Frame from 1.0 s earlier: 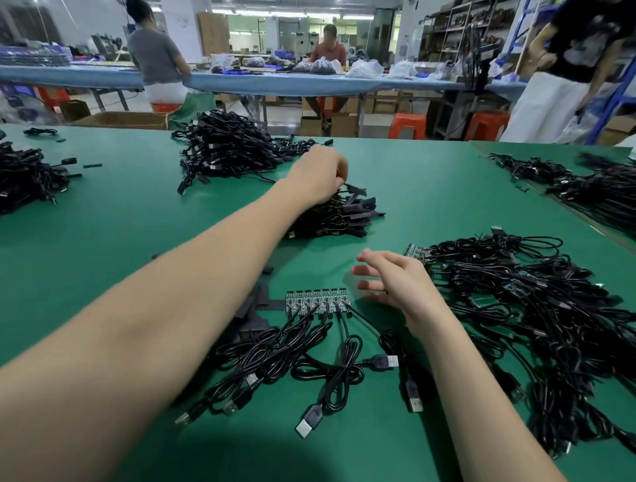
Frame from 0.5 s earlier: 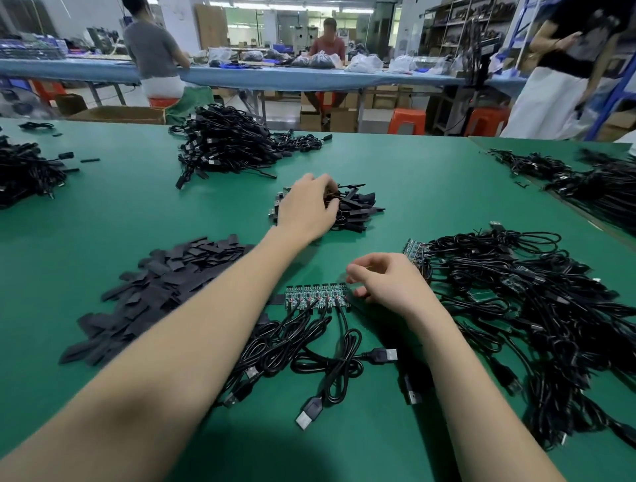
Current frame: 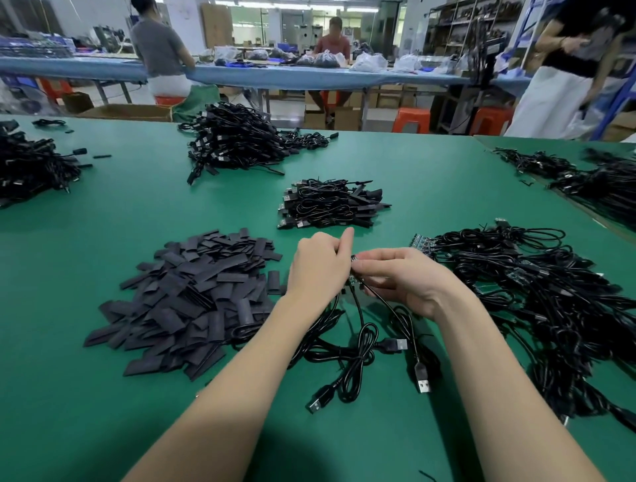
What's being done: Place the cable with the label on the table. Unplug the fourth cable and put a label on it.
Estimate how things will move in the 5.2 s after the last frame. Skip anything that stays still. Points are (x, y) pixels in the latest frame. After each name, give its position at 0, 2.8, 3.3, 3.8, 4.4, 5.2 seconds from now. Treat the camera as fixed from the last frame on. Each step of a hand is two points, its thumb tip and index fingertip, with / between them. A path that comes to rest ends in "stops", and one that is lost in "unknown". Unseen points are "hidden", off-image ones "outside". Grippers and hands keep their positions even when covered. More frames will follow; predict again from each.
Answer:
coiled black USB cable: (407, 333) hidden (382, 300) (378, 306) stops
circuit board strip with attached cables: (333, 275) hidden hidden hidden (331, 288) (331, 288)
flat dark gray label sleeve: hidden (285, 204) (382, 225) (382, 219) (378, 222) (383, 231)
right hand: (348, 271)/(352, 265) (276, 218)/(279, 208) (377, 227)/(377, 219) (384, 222)/(378, 212) (378, 227)/(374, 215) (386, 230)/(377, 224)

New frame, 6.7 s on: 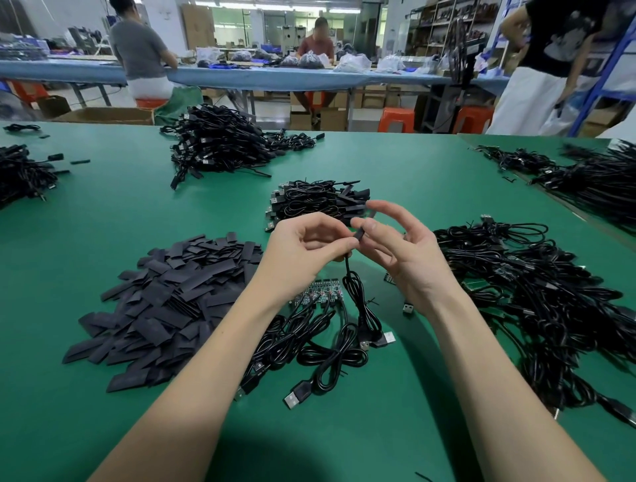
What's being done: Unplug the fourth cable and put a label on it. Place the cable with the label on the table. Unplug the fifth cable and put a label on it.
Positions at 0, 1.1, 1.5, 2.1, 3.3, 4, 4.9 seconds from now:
coiled black USB cable: (360, 303) (361, 305) (361, 305) (355, 204) (329, 198) hidden hidden
coiled black USB cable: (336, 358) (336, 358) (336, 358) (336, 358) (336, 358) (342, 358) (353, 329)
flat dark gray label sleeve: (362, 229) (363, 225) (361, 229) (383, 178) hidden hidden hidden
left hand: (354, 244)/(350, 239) (354, 247)/(352, 240) (353, 245)/(348, 239) (367, 214)/(361, 204) (334, 211)/(327, 206) (337, 267)/(334, 260) (346, 238)/(342, 239)
right hand: (366, 222)/(365, 206) (364, 224)/(364, 205) (361, 224)/(363, 209) (402, 215)/(401, 219) (345, 263)/(343, 269) (339, 270)/(337, 259) (362, 240)/(363, 231)

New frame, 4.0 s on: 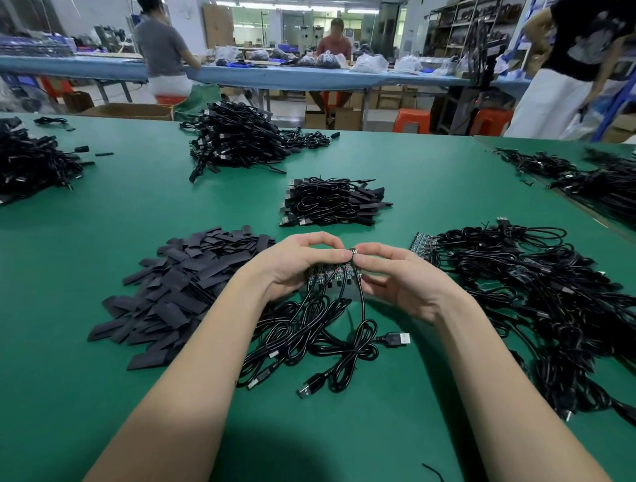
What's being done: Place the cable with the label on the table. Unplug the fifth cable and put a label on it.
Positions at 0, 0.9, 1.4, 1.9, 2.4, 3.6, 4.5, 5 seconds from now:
coiled black USB cable: (353, 351) (364, 323) (361, 329) (355, 324) (348, 320) (322, 326) (317, 326) (316, 324)
flat dark gray label sleeve: hidden hidden hidden hidden hidden (376, 229) (365, 241) (371, 236)
left hand: (351, 261)/(348, 255) (361, 233)/(357, 234) (374, 264)/(368, 254) unknown
right hand: (353, 264)/(351, 253) (377, 235)/(378, 227) (372, 225)/(376, 224) (253, 264)/(274, 263) (298, 200)/(310, 208) (375, 234)/(373, 223) (366, 248)/(362, 232) (370, 242)/(365, 231)

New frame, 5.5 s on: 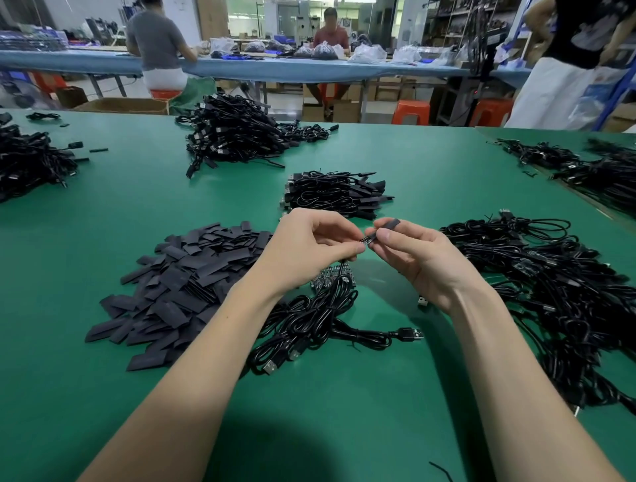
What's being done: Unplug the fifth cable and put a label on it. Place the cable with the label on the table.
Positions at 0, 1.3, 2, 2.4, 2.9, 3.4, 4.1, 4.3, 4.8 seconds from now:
coiled black USB cable: (320, 308) (330, 302) (334, 293) (350, 278) (344, 210) (347, 218) (332, 208) stops
coiled black USB cable: hidden hidden hidden hidden hidden hidden (314, 309) (314, 309) (328, 309)
circuit board strip with attached cables: (332, 276) (332, 276) (332, 276) (332, 276) (332, 276) (332, 276) (332, 276) (341, 275) (348, 261)
flat dark gray label sleeve: (385, 230) (375, 230) (371, 221) (384, 213) (394, 192) (383, 214) stops
left hand: (361, 250)/(360, 240) (371, 251)/(360, 242) (368, 243)/(366, 230) (378, 228)/(379, 231) (340, 214)/(346, 205) (334, 216)/(333, 215) (340, 227)/(336, 229) (341, 247)/(342, 258) (357, 247)/(355, 234)
right hand: (382, 234)/(374, 225) (380, 225)/(379, 208) (368, 238)/(362, 227) (384, 236)/(377, 234) (374, 244)/(375, 239) (365, 248)/(362, 244) (360, 252)/(356, 253) (356, 253)/(356, 254) (361, 253)/(356, 244)

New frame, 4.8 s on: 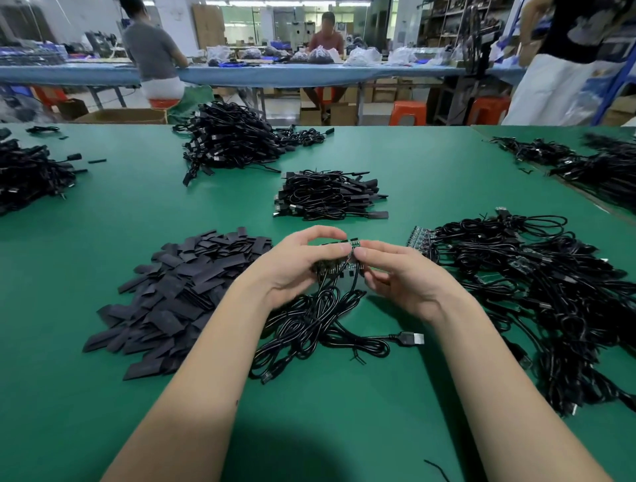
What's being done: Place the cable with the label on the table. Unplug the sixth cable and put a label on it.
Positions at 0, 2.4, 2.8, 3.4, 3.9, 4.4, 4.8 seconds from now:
coiled black USB cable: (323, 313) hidden (349, 299) (348, 293) (343, 294) (337, 296) (330, 297)
flat dark gray label sleeve: hidden hidden hidden (390, 206) (387, 205) (381, 221) (383, 224)
right hand: (354, 256)/(349, 247) (272, 269)/(285, 263) (308, 207)/(313, 210) (387, 203)/(384, 197) (386, 203)/(386, 197) (380, 218)/(376, 210) (381, 224)/(379, 212)

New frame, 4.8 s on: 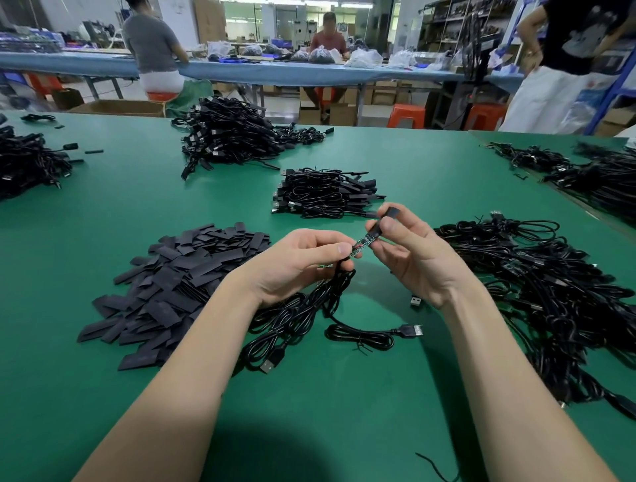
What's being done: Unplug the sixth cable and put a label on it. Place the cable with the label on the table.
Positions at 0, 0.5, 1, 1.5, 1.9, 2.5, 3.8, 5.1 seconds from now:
coiled black USB cable: (328, 293) (326, 291) (327, 290) (332, 282) (332, 284) (333, 281) (365, 256) (338, 206)
flat dark gray label sleeve: (383, 223) (385, 217) (381, 221) (386, 227) (379, 231) (373, 234) hidden (364, 212)
left hand: (352, 251)/(359, 256) (354, 248)/(359, 254) (348, 248)/(358, 253) (359, 249)/(356, 242) (360, 249)/(362, 245) (362, 249)/(355, 245) (357, 224)/(359, 242) (319, 209)/(326, 199)
right hand: (381, 222)/(379, 211) (380, 220)/(374, 211) (378, 231)/(373, 217) (380, 225)/(376, 224) (374, 230)/(368, 231) (367, 233)/(360, 233) (361, 222)/(362, 230) (355, 238)/(354, 239)

